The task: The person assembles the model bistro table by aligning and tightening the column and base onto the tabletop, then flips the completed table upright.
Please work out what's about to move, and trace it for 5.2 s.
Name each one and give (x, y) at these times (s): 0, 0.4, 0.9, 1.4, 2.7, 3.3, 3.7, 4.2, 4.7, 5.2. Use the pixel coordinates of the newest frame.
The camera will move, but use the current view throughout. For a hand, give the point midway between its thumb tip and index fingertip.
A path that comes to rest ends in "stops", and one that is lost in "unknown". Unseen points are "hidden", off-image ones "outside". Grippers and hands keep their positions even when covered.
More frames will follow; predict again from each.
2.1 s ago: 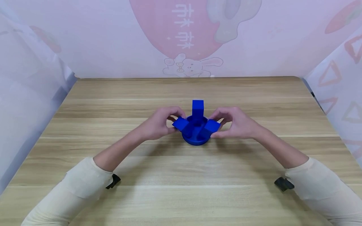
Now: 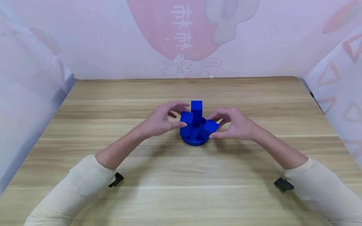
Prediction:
blue square table leg: (186, 121) (187, 120) (191, 126) (191, 126) (183, 127) stops
left hand: (181, 115) (182, 118) (185, 124) (185, 126) (176, 127) stops

